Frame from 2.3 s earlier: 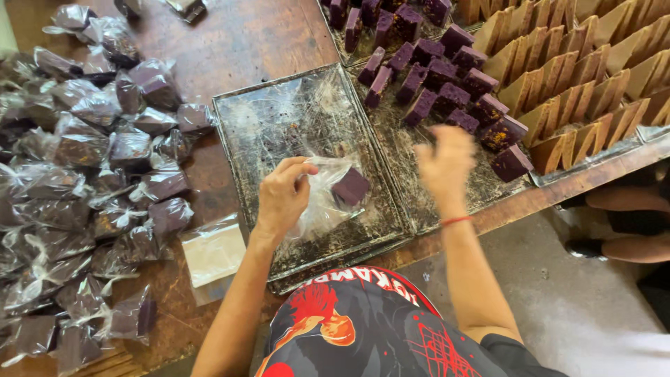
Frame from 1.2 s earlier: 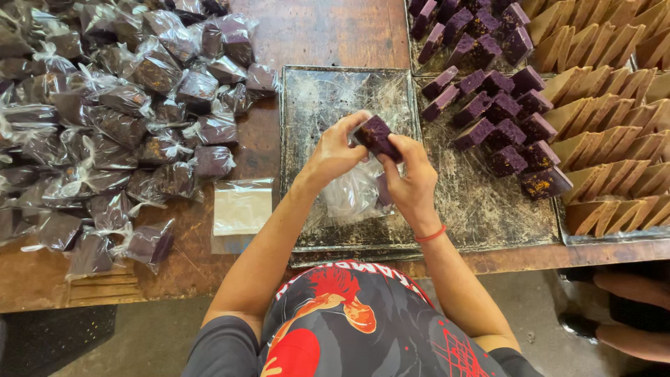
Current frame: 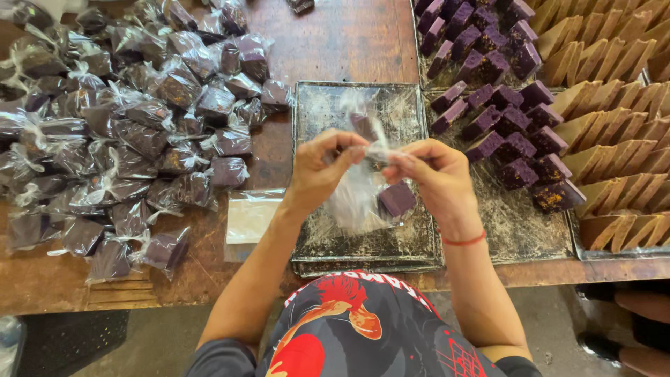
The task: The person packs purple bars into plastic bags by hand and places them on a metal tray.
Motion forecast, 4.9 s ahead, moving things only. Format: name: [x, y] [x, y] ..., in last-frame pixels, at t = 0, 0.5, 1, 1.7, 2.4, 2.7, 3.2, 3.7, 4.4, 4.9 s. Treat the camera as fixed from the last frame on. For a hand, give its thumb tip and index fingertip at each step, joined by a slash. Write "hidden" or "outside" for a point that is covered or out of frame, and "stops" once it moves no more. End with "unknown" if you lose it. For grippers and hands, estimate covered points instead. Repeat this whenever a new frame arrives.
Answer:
purple bar: [362, 126] [364, 169] [366, 208] [352, 187] hidden hidden hidden hidden hidden hidden
clear plastic bag: [366, 131] [360, 159] [365, 206] [354, 187] hidden hidden hidden hidden hidden hidden
clear plastic bag: hidden hidden hidden hidden [358, 185] [371, 188] [379, 181] [364, 193] [367, 192] [373, 185]
left hand: [360, 155]/[362, 147] [353, 158]/[360, 164] [366, 186]/[371, 181] [349, 162]/[346, 162] [373, 155]/[349, 118] [368, 154]/[361, 141] [349, 155]/[345, 170] [362, 160]/[353, 155] [364, 169]/[355, 157] [364, 165]/[362, 169]
right hand: [402, 160]/[396, 160] [368, 186]/[366, 179] [378, 178]/[376, 179] [375, 194]/[375, 190] [369, 176]/[364, 179] [390, 161]/[383, 163] [422, 147]/[416, 146] [382, 164]/[379, 158] [381, 164]/[379, 165] [388, 164]/[396, 160]

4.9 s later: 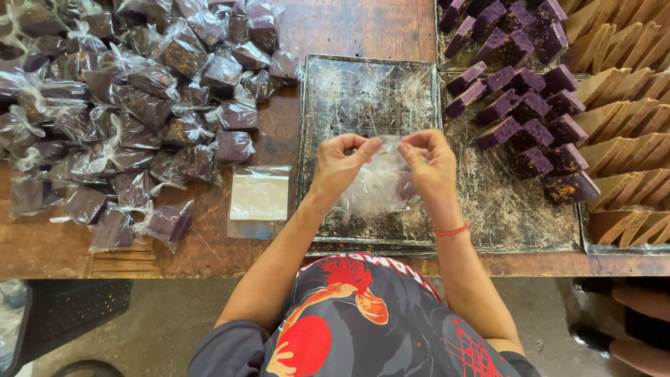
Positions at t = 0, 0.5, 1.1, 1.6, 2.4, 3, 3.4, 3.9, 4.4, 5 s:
purple bar: [530, 163] [530, 163] [530, 163] [530, 163] [523, 159] [404, 139] [392, 154] [378, 172] [389, 112] [385, 161]
clear plastic bag: [383, 168] [389, 166] [395, 160] [402, 164] [386, 140] [381, 155] [376, 125] [380, 156] [387, 112] [382, 163]
left hand: [376, 145]/[372, 150] [368, 144]/[373, 150] [397, 151]/[397, 136] [386, 146]/[398, 138] [370, 143]/[373, 126] [387, 142]/[398, 108] [390, 147]/[405, 107] [373, 120]/[366, 114] [367, 122]/[364, 128] [390, 132]/[382, 133]
right hand: [401, 146]/[409, 141] [417, 150]/[418, 149] [419, 151]/[415, 153] [438, 150]/[431, 152] [519, 166]/[526, 143] [397, 153]/[405, 121] [391, 147]/[390, 128] [410, 130]/[407, 137] [401, 145]/[399, 140] [395, 134]/[389, 129]

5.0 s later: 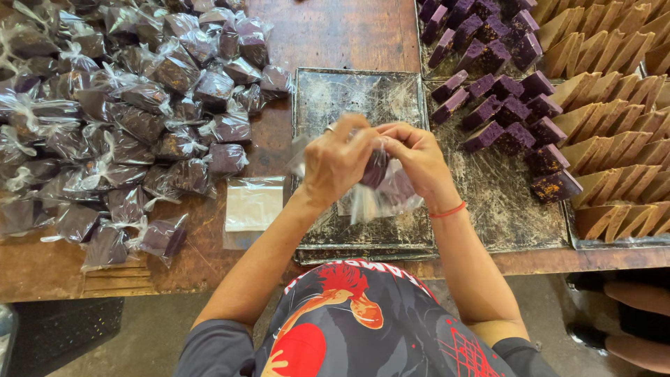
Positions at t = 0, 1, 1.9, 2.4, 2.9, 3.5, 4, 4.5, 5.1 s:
purple bar: [375, 168] [327, 69] [317, 15] stops
purple bar: [483, 137] [483, 137] [483, 137] [483, 137] [483, 137] [452, 127] [389, 160] [372, 139] [382, 142]
clear plastic bag: [373, 170] [332, 71] [317, 15] stops
clear plastic bag: hidden hidden [375, 132] [372, 174] [393, 163] [349, 131] [370, 118] [361, 160] [368, 136]
left hand: [378, 139]/[370, 140] [330, 176]/[327, 136] [352, 134]/[355, 126] [369, 153]/[369, 154] [377, 155]/[371, 144] [335, 135]/[340, 112] [334, 143]/[343, 119] [361, 151]/[368, 125] [372, 155]/[390, 114]
right hand: [383, 141]/[378, 137] [363, 102]/[367, 79] [404, 136]/[402, 142] [374, 162]/[388, 153] [429, 142]/[432, 140] [453, 138]/[464, 102] [401, 163]/[380, 132] [379, 161]/[385, 130] [381, 151]/[383, 135]

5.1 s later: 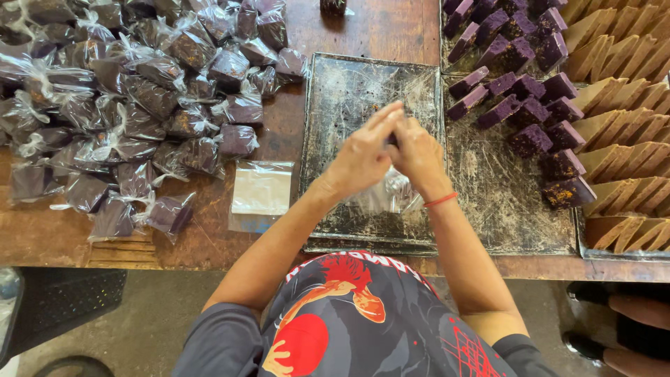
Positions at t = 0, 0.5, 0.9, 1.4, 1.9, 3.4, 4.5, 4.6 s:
purple bar: [392, 138] [375, 177] [379, 158] [396, 177] [374, 166] hidden hidden hidden
clear plastic bag: [377, 131] [377, 162] [379, 158] [393, 173] [374, 169] hidden hidden hidden
clear plastic bag: hidden hidden hidden hidden hidden [383, 150] [388, 181] [390, 182]
left hand: [381, 150]/[401, 109] [364, 128]/[361, 121] [363, 136]/[363, 127] [381, 151]/[376, 148] [373, 144]/[381, 149] [344, 140]/[345, 127] [375, 153]/[378, 146] [375, 146]/[379, 139]
right hand: [390, 146]/[392, 130] [392, 130]/[394, 138] [399, 145]/[397, 142] [386, 137]/[380, 132] [382, 154]/[381, 143] [434, 108]/[428, 115] [395, 157]/[397, 161] [408, 155]/[412, 160]

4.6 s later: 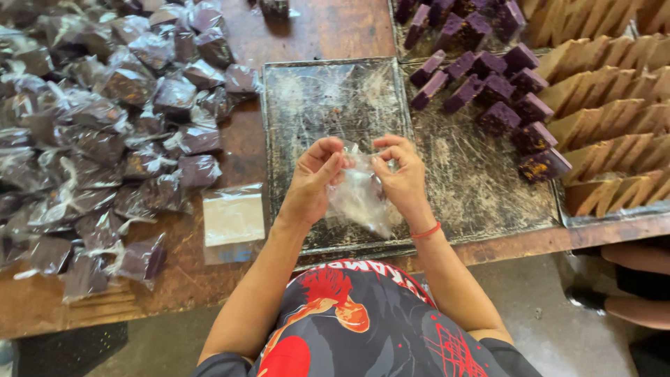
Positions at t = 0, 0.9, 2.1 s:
purple bar with orange flecks: [544, 165] [492, 149] hidden
clear plastic bag: [359, 188] [370, 129] [300, 107]
left hand: [337, 156]/[340, 148] [339, 145]/[342, 128] [321, 140]/[330, 93]
right hand: [375, 158]/[380, 162] [501, 153]/[510, 145] [349, 164]/[321, 135]

